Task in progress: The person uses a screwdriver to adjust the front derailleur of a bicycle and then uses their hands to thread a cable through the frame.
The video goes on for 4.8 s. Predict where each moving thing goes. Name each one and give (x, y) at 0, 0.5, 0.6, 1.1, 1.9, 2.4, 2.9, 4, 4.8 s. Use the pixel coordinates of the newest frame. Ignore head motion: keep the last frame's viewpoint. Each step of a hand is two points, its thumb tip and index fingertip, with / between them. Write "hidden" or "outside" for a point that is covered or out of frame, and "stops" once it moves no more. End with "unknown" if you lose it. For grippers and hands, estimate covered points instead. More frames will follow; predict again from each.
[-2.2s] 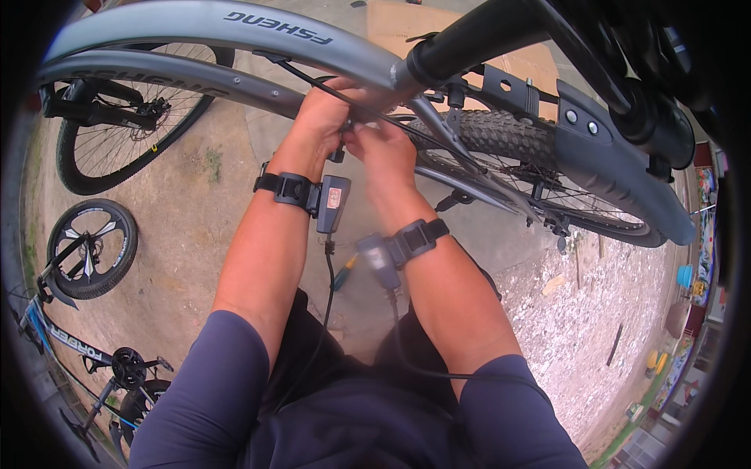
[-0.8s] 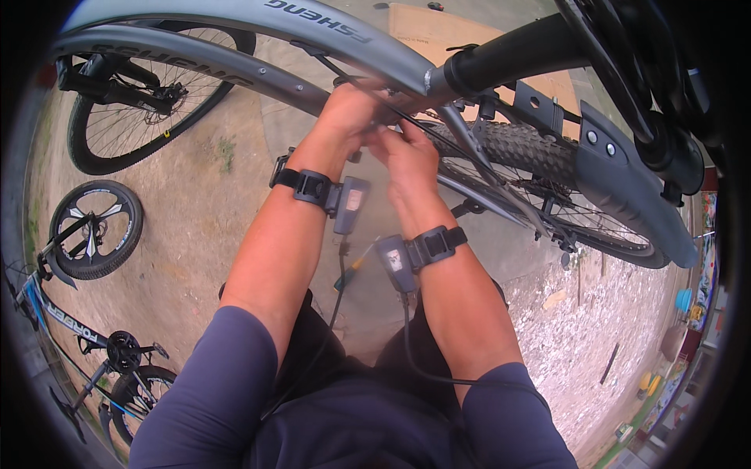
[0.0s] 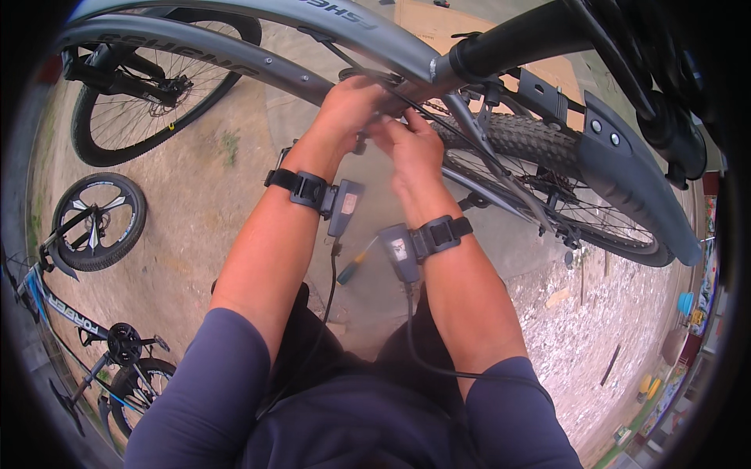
front derailleur with black clamp: hidden (390, 108) (393, 107) (402, 108) (403, 111) (403, 103) (406, 99) stops
left hand: (386, 88)/(387, 84) (361, 112)/(363, 105) (363, 113)/(364, 106) (380, 128)/(385, 120) (390, 117)/(398, 104) (397, 124)/(392, 93) stops
right hand: (386, 117)/(387, 107) (398, 117)/(401, 107) (400, 118)/(403, 107) (411, 117)/(413, 107) (417, 121)/(415, 106) (419, 127)/(413, 108) (418, 130)/(411, 111) (393, 99)/(426, 86) (392, 102)/(426, 84)

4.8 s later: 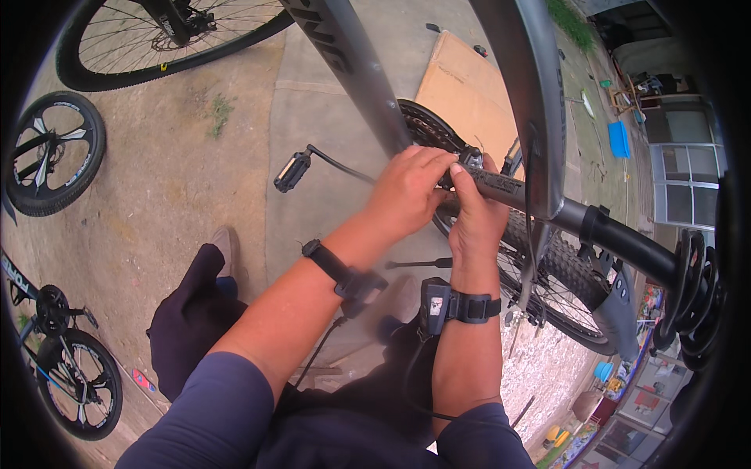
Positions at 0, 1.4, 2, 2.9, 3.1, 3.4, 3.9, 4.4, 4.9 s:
front derailleur with black clamp: (467, 161) (468, 159) (468, 159) (456, 165) (458, 167) (459, 167) (460, 165) (439, 170) hidden
left hand: (446, 188)/(455, 157) (445, 192)/(455, 158) (446, 191)/(456, 156) (445, 195)/(434, 190) (446, 194)/(437, 187) (449, 194)/(437, 190) (449, 190)/(434, 188) (439, 192)/(431, 180) (411, 179)/(403, 166)
right hand: (458, 168)/(481, 154) (455, 171)/(474, 146) (455, 168)/(475, 149) (458, 164)/(475, 148) (459, 164)/(476, 149) (459, 163)/(476, 150) (459, 157)/(478, 144) (452, 157)/(467, 145) (441, 144)/(441, 150)

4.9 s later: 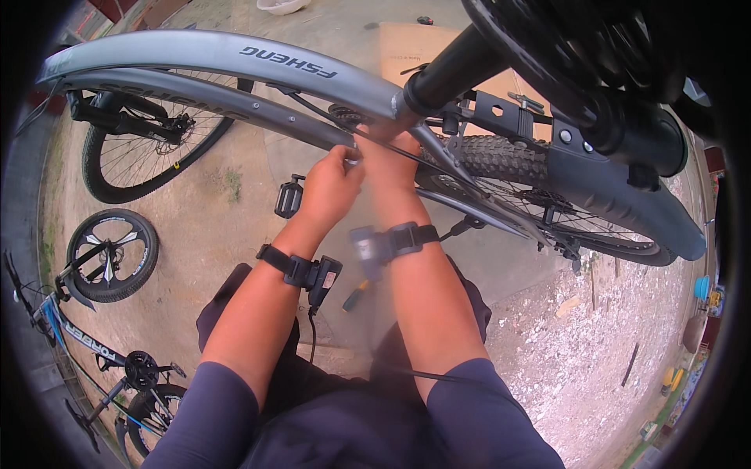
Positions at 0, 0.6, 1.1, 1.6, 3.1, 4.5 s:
left hand: (361, 167)/(354, 160) (370, 151)/(366, 113) (402, 148)/(399, 133) (358, 160)/(347, 136) (375, 142)/(395, 150) (357, 134)/(379, 150)
right hand: (360, 126)/(371, 130) (362, 126)/(371, 128) (389, 117)/(382, 107) (351, 127)/(366, 123) (377, 139)/(396, 110) (391, 210)/(401, 191)

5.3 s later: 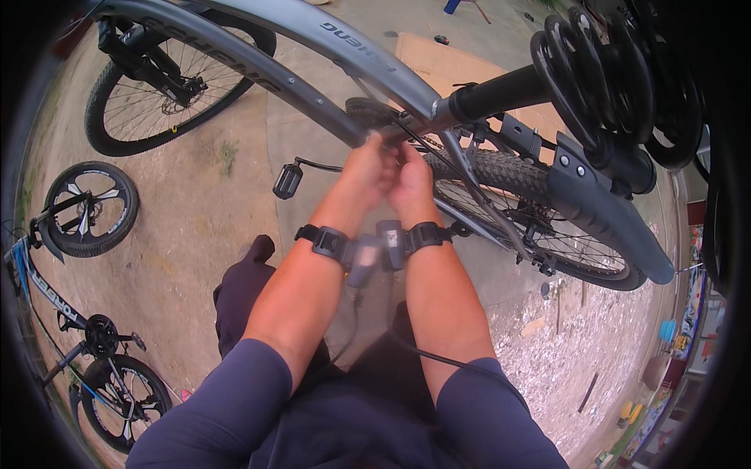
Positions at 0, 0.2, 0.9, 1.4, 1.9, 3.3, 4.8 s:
left hand: (375, 135)/(392, 143) (376, 136)/(394, 147) (374, 133)/(396, 150) (378, 135)/(397, 152) (381, 136)/(399, 150) (384, 136)/(403, 154) (387, 137)/(399, 162)
right hand: (405, 142)/(392, 143) (402, 139)/(391, 142) (402, 143)/(393, 139) (423, 232)/(416, 219) (589, 294)/(574, 251) (396, 140)/(404, 127) (393, 137)/(397, 140)

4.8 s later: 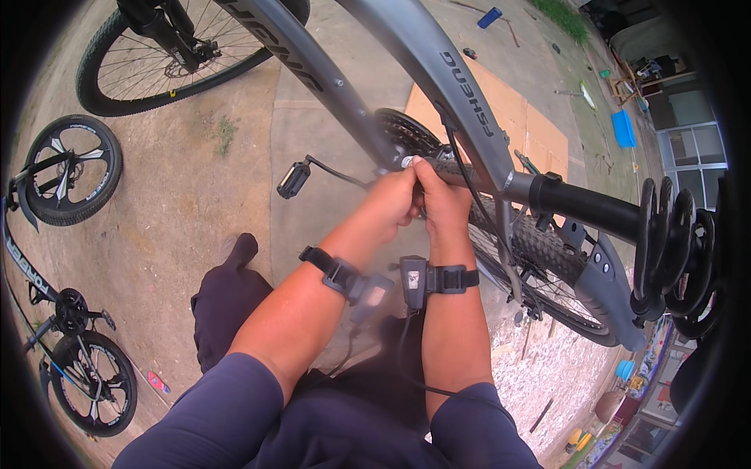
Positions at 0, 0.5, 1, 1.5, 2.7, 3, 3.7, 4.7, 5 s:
front derailleur with black clamp: hidden hidden hidden (395, 155) (401, 151) (408, 156) (410, 161) stops
left hand: (415, 161)/(423, 190) (417, 162)/(426, 187) (420, 165)/(425, 189) (395, 133)/(379, 144) (432, 130)/(427, 124) (445, 136)/(441, 129) (450, 138)/(444, 134) (451, 142)/(443, 143) (450, 141)/(444, 141)
right hand: (421, 161)/(423, 165) (423, 159)/(437, 157) (417, 166)/(421, 167) (407, 162)/(407, 153) (412, 163)/(395, 157) (416, 164)/(399, 156) (417, 167)/(402, 157) stops

